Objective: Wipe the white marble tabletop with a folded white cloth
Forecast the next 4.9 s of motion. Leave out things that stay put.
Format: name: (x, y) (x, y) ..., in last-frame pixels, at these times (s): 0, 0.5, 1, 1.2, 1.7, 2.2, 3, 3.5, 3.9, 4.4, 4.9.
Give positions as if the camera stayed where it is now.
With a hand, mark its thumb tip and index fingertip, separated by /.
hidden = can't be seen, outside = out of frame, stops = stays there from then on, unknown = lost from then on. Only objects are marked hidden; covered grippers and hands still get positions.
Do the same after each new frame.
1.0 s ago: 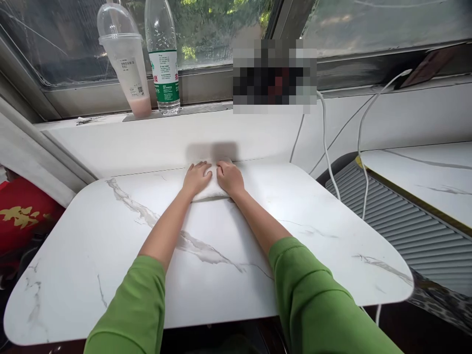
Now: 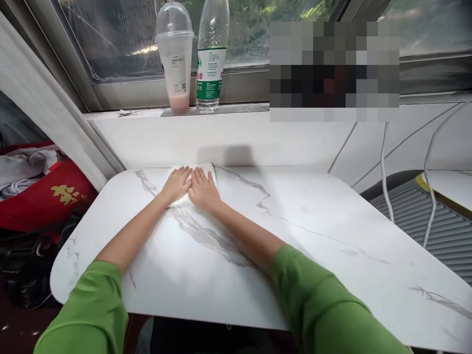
folded white cloth: (192, 185) (188, 208) (145, 285) (139, 238) (135, 186) (111, 235) (193, 189) (201, 190) (275, 270) (260, 214) (245, 184)
left hand: (191, 181)/(193, 171) (185, 205)/(188, 193) (147, 294)/(153, 254) (138, 242)/(146, 218) (133, 184)/(139, 175) (109, 240)/(117, 217) (195, 191)/(194, 177) (207, 191)/(202, 178) (294, 275)/(283, 240) (269, 206)/(265, 189) (249, 177)/(246, 168)
right hand: (191, 188)/(193, 173) (185, 215)/(187, 194) (136, 343)/(135, 273) (123, 275)/(129, 230) (122, 202)/(131, 183) (88, 279)/(106, 226) (198, 191)/(194, 178) (208, 193)/(203, 180) (300, 283)/(285, 246) (271, 210)/(259, 191) (254, 180)/(249, 168)

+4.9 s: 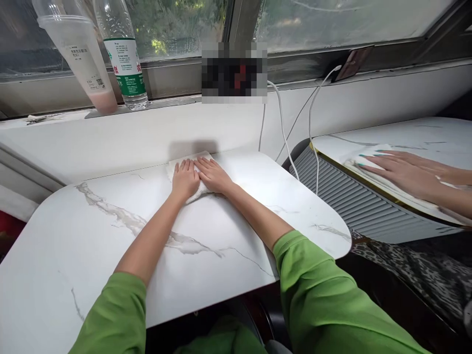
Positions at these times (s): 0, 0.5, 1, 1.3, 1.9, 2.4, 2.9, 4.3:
folded white cloth: (193, 177) (239, 220) (283, 220) (264, 185) (248, 163) (248, 205) (236, 234) (205, 239)
left hand: (195, 171)/(192, 162) (254, 217)/(244, 197) (300, 212)/(283, 190) (274, 177)/(263, 165) (255, 158)/(249, 149) (261, 201)/(253, 184) (251, 230)/(242, 206) (216, 235)/(210, 211)
right hand: (199, 172)/(195, 162) (254, 219)/(243, 198) (294, 203)/(279, 190) (274, 172)/(262, 165) (257, 156)/(248, 150) (262, 195)/(251, 184) (249, 222)/(240, 206) (215, 228)/(206, 208)

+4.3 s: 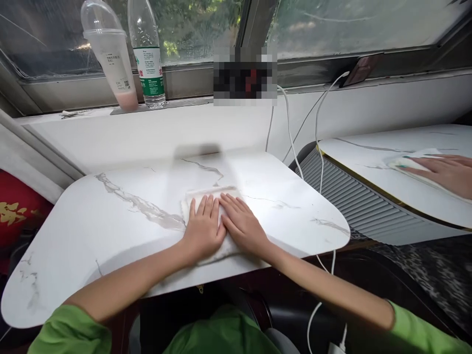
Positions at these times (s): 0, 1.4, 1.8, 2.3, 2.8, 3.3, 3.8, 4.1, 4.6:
folded white cloth: (212, 224) (178, 189) (170, 249) (147, 213) (138, 187) (121, 241) (77, 279) (81, 233) (98, 191)
left hand: (223, 221)/(218, 201) (177, 182)/(178, 173) (172, 241)/(174, 220) (145, 208)/(150, 194) (133, 183)/(138, 174) (119, 243)/(125, 220) (76, 274)/(89, 244) (78, 227)/(89, 211) (95, 187)/(101, 177)
right hand: (223, 215)/(214, 198) (182, 184)/(179, 173) (177, 244)/(174, 220) (148, 211)/(149, 194) (138, 184)/(139, 173) (121, 247)/(125, 219) (78, 297)/(88, 245) (74, 237)/(88, 212) (91, 190)/(100, 177)

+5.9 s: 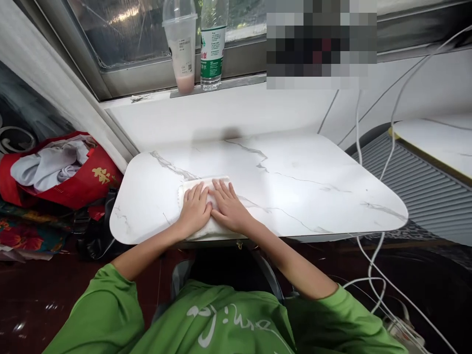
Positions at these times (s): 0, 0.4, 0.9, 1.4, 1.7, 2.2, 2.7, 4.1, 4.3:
folded white cloth: (206, 206) (221, 170) (240, 160) (298, 204) (276, 178) (265, 146) (345, 195) (326, 198) (318, 203)
left hand: (209, 201)/(209, 188) (222, 161)/(221, 154) (244, 153)/(241, 146) (303, 200)/(294, 182) (286, 173)/(279, 160) (269, 143)/(264, 134) (364, 193)/(346, 173) (342, 201)/(331, 178) (331, 207)/(322, 184)
right hand: (212, 206)/(207, 190) (227, 166)/(222, 156) (246, 157)/(241, 148) (306, 195)/(294, 179) (286, 169)/(275, 159) (269, 138)/(261, 134) (361, 185)/(345, 169) (339, 194)/(332, 172) (328, 198)/(321, 177)

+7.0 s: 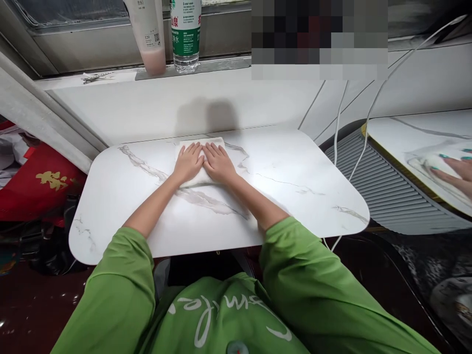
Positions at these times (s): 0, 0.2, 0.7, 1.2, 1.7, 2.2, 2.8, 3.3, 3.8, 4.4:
folded white cloth: (201, 162) (197, 193) (174, 220) (166, 157) (156, 189) (106, 239) (118, 169) (122, 175) (159, 229) (171, 156)
left hand: (202, 156)/(203, 146) (201, 184)/(203, 171) (174, 213)/(180, 196) (164, 152)/(169, 143) (156, 183)/(161, 171) (105, 234)/(114, 214) (117, 162)/(122, 154) (120, 171)/(124, 161) (160, 222)/(165, 203) (170, 150)/(172, 142)
right hand: (204, 160)/(202, 147) (203, 189)/(202, 172) (174, 219)/(178, 197) (167, 155)/(169, 143) (158, 187)/(161, 171) (100, 249)/(108, 219) (112, 172)/(119, 155) (119, 180)/(121, 163) (160, 235)/(159, 210) (175, 153)/(171, 144)

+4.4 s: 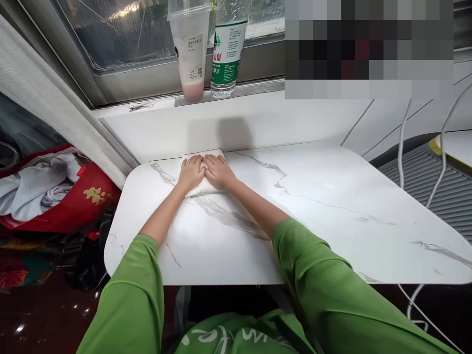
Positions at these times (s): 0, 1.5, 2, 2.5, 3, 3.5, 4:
folded white cloth: (202, 173) (251, 165) (274, 191) (342, 251) (295, 169) (300, 171) (406, 238)
left hand: (202, 167)/(203, 159) (254, 158)/(253, 149) (282, 185)/(277, 171) (360, 251)/(341, 220) (303, 162)/(297, 151) (314, 165)/(305, 153) (437, 240)/(406, 206)
right hand: (207, 170)/(202, 161) (259, 159)/(254, 148) (285, 187)/(277, 171) (360, 251)/(355, 220) (305, 164)/(295, 150) (314, 168)/(305, 154) (427, 236)/(406, 207)

